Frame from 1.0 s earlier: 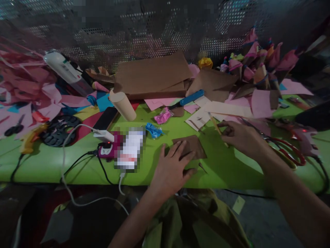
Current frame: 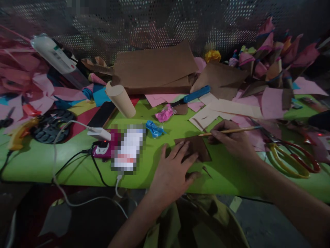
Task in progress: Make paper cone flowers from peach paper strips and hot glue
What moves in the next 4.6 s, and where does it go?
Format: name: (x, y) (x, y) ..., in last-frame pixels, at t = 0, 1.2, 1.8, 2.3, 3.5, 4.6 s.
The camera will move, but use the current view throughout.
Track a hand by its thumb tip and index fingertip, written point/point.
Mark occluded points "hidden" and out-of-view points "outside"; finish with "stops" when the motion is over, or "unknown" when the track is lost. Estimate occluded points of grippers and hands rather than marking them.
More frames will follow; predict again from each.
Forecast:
yellow wooden pencil: (229, 131) (232, 133) (234, 137) (233, 142) (231, 134) (237, 138)
right hand: (207, 131)/(214, 134) (211, 137)/(217, 140) (213, 143)/(219, 145) (214, 148)/(221, 151) (209, 137)/(214, 138) (215, 142)/(219, 144)

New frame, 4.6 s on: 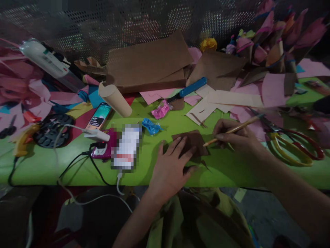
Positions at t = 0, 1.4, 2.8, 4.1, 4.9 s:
yellow wooden pencil: (233, 130) (227, 136) (223, 129) (219, 128) (225, 139)
left hand: (196, 166)/(195, 148) (196, 166)/(195, 149) (197, 165)/(193, 149) (189, 159)/(192, 149) (179, 154)/(184, 148)
right hand: (211, 136)/(216, 138) (207, 144)/(215, 146) (202, 133)/(207, 135) (197, 130)/(203, 131) (204, 145)/(211, 148)

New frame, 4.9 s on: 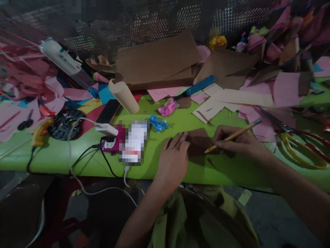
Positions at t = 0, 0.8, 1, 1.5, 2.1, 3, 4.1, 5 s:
yellow wooden pencil: (233, 136) (222, 125) (221, 125) (224, 133) (221, 126) (219, 126) (220, 127) (224, 134)
right hand: (211, 143)/(218, 146) (201, 127)/(207, 128) (201, 127)/(206, 127) (205, 141)/(212, 141) (200, 129)/(206, 130) (197, 129)/(204, 129) (199, 131)/(205, 132) (202, 141)/(209, 142)

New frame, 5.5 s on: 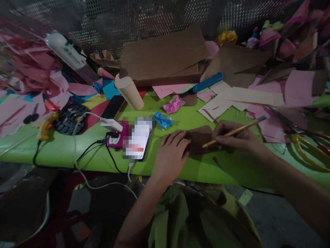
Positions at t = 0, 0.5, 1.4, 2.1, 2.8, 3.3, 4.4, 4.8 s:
yellow wooden pencil: (234, 132) (225, 125) (228, 138) (221, 124) (221, 130) (223, 132) (221, 137) (219, 125)
right hand: (210, 138)/(215, 140) (203, 128)/(208, 127) (207, 145)/(214, 148) (199, 126)/(205, 127) (200, 136)/(206, 136) (200, 139)/(207, 140) (198, 145)/(206, 146) (196, 129)/(204, 131)

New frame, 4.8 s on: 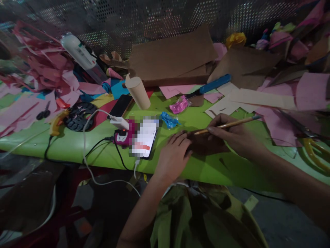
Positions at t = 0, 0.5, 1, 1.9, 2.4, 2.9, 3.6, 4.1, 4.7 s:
yellow wooden pencil: (227, 125) (221, 126) (225, 132) (237, 135) (223, 133) (223, 134) (252, 131) (257, 129) (224, 137)
left hand: (190, 150)/(192, 144) (190, 150)/(191, 145) (188, 150)/(192, 144) (202, 162)/(203, 149) (203, 163)/(203, 150) (202, 162)/(203, 151) (199, 161)/(202, 148) (198, 160)/(202, 149) (202, 163)/(202, 149)
right hand: (203, 129)/(211, 131) (200, 127)/(206, 128) (201, 137)/(209, 139) (213, 135)/(214, 137) (202, 133)/(206, 134) (204, 134)/(206, 136) (227, 128)/(231, 130) (232, 126)/(236, 129) (202, 137)/(205, 138)

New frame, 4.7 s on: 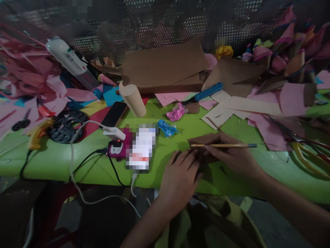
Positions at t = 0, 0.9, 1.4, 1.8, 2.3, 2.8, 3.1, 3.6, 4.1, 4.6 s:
yellow wooden pencil: (224, 145) (258, 141) (230, 149) (225, 150) (253, 144) (243, 151) (231, 153) (235, 152) (261, 147) (232, 157)
left hand: (203, 172)/(202, 157) (200, 170)/(203, 158) (201, 173)/(201, 163) (202, 173)/(201, 163) (202, 172)/(203, 159) (201, 172)/(200, 164) (201, 173)/(200, 166) (200, 173)/(200, 165) (201, 173)/(202, 162) (201, 175)/(199, 170)
right hand: (203, 146)/(205, 147) (234, 136)/(237, 139) (209, 148)/(211, 150) (204, 151)/(206, 152) (228, 141)/(231, 143) (219, 148)/(222, 149) (210, 152)/(211, 153) (212, 151)/(215, 152) (235, 142)/(238, 144) (210, 156)/(211, 157)

